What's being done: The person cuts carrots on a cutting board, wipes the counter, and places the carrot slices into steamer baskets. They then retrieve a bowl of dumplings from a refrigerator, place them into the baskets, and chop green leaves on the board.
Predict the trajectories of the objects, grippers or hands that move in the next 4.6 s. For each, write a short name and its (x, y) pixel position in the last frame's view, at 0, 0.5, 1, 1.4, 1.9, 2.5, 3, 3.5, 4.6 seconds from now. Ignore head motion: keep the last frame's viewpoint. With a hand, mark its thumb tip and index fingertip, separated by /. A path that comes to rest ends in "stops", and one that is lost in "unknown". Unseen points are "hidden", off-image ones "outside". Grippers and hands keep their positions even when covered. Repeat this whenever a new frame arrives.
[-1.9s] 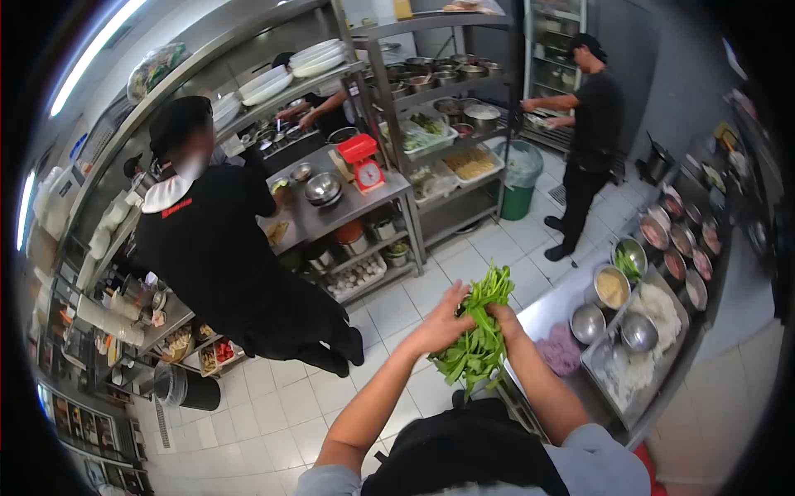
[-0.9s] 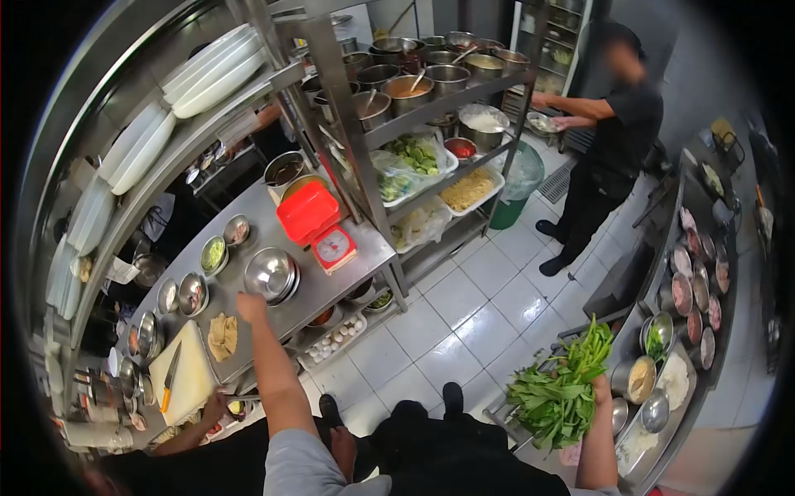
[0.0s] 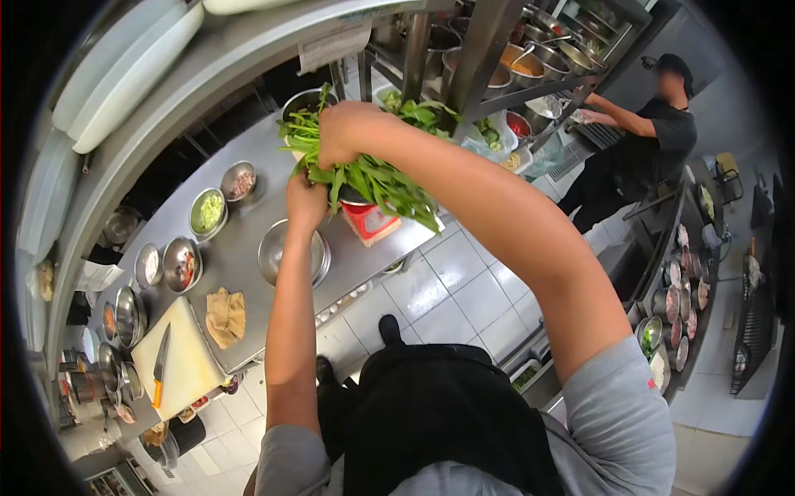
bunch of green leaves: (366, 161) (363, 178) (366, 176) (366, 175) (364, 173) (477, 170) (552, 264) (557, 296) outside
empty steel bowl: (353, 195) hidden hidden hidden hidden (353, 159) (263, 235) (297, 255) (297, 255)
left hand: (326, 168)/(327, 167) (314, 177)/(319, 174) (320, 184)/(323, 187) (324, 186)/(323, 186) (323, 190)/(318, 186) (314, 189)/(310, 194) (244, 259)/(253, 265) (361, 254)/(355, 252) outside
right hand: (331, 168)/(342, 140) (333, 193)/(342, 155) (322, 173)/(331, 129) (330, 184)/(336, 134) (337, 182)/(337, 155) (487, 140)/(434, 114) (574, 228)/(527, 226) (584, 271)/(541, 269) outside

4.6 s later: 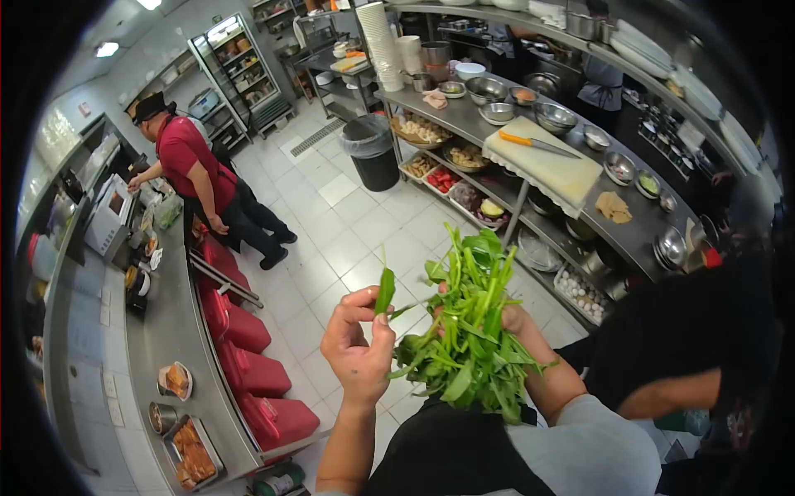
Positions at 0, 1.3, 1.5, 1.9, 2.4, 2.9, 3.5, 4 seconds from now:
bunch of green leaves: (472, 329) (323, 110) (311, 99) (310, 86) (328, 63) (343, 66) (346, 66) (353, 67)
left hand: (383, 312)/(378, 314) (305, 95)/(307, 97) (296, 86)/(298, 86) (299, 73)/(304, 72) (328, 52)/(330, 45) (341, 59)/(348, 57) (344, 60)/(352, 57) (350, 63)/(358, 55)
right hand: (495, 323)/(437, 285) (317, 94)/(316, 93) (304, 85)/(303, 84) (304, 74)/(307, 73) (329, 54)/(331, 53) (343, 55)/(349, 57) (355, 72)/(360, 70) (338, 71)/(343, 68)

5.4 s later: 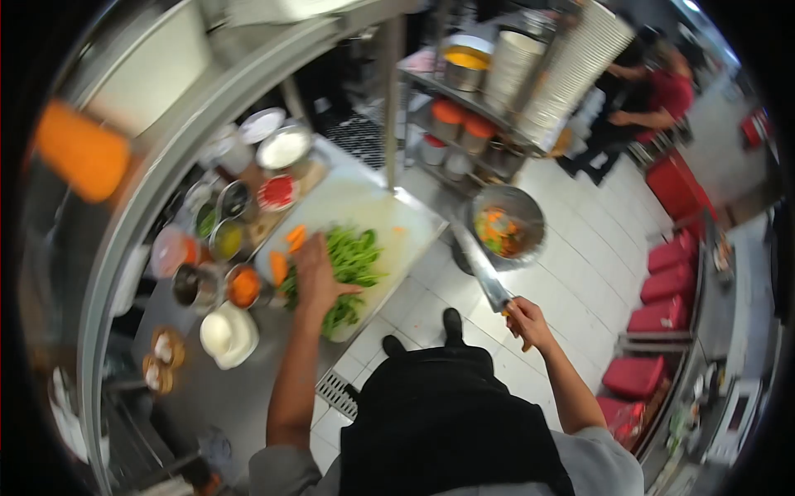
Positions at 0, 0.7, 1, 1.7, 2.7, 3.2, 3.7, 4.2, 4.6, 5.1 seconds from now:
bunch of green leaves: (340, 273) (330, 279) (330, 279) (330, 279) (344, 261) (341, 260) (341, 257) stops
orange-handled knife: (487, 279) (381, 296) (257, 362) (386, 272) (370, 268) (368, 266) (361, 268) (360, 259) (360, 288) (359, 283)
gray cloth: (214, 446) (215, 442) (260, 404) (238, 408) stops
left hand: (357, 286)/(319, 232) (214, 432)/(206, 444) (242, 424)/(242, 409) (263, 384)/(225, 382) (361, 279)/(326, 246) (359, 279)/(330, 248) (361, 279)/(331, 248) (363, 296)/(309, 257) (357, 298)/(317, 265) (348, 292)/(316, 267)
right hand: (510, 302)/(507, 311) (438, 325)/(420, 304) (321, 370)/(293, 361) (432, 319)/(425, 299) (405, 296)/(411, 283) (402, 295)/(410, 282) (383, 286)/(390, 269) (389, 290)/(399, 280) (389, 312)/(396, 299) (378, 300)/(384, 286)

